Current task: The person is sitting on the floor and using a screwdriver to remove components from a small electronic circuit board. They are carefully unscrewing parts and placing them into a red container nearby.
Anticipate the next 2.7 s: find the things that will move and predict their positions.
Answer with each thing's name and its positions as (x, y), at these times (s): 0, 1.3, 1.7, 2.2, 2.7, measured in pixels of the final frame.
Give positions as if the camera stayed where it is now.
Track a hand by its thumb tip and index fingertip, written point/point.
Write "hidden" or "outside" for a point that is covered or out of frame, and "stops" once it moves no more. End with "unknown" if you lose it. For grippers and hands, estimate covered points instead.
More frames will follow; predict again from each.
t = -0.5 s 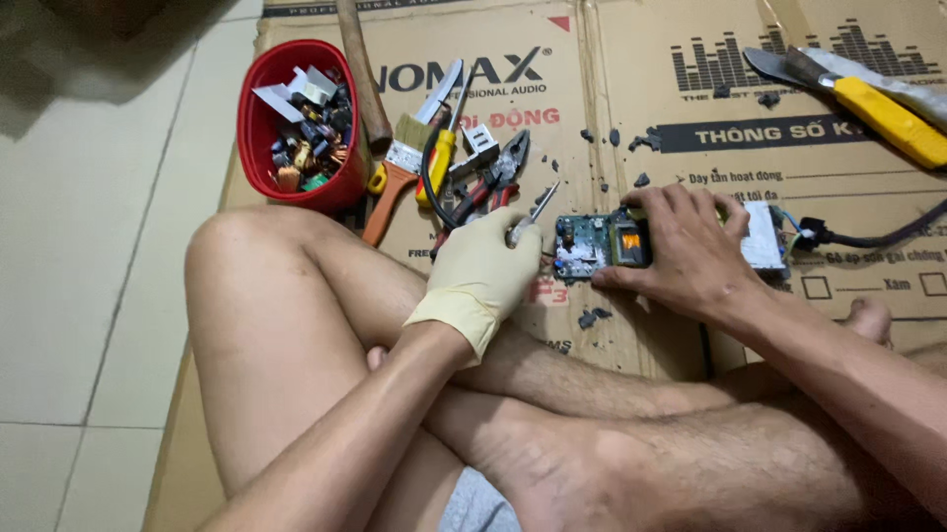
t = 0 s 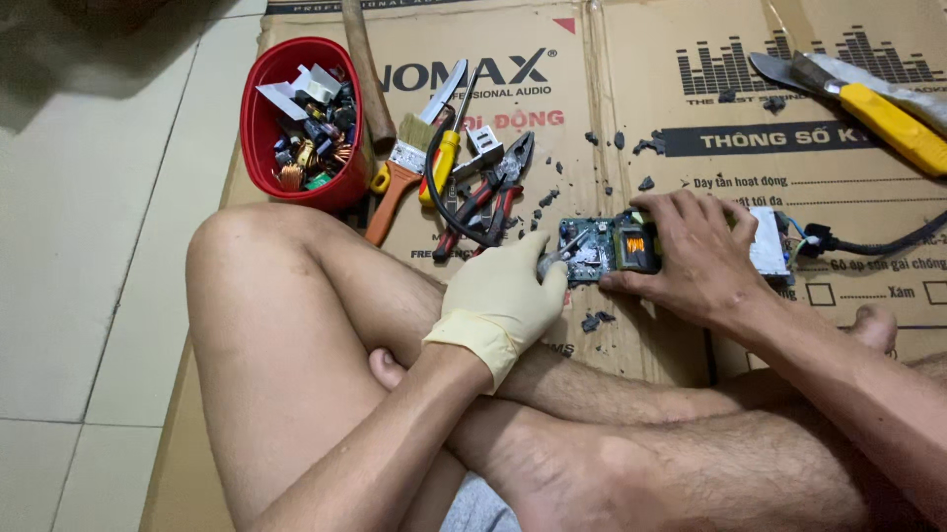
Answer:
small metal screwdriver: (559, 254) (555, 225) (561, 243) (540, 257) (557, 268)
green circuit board with attached black cables: (666, 247) (668, 251) (672, 253) (681, 227) (681, 217)
left hand: (560, 266)/(551, 238) (542, 228)/(549, 228) (542, 243)/(547, 244) (523, 257)/(521, 271) (535, 269)/(536, 288)
right hand: (601, 285)/(635, 204) (603, 285)/(643, 209) (605, 286)/(642, 212) (708, 237)/(643, 203) (645, 189)/(772, 184)

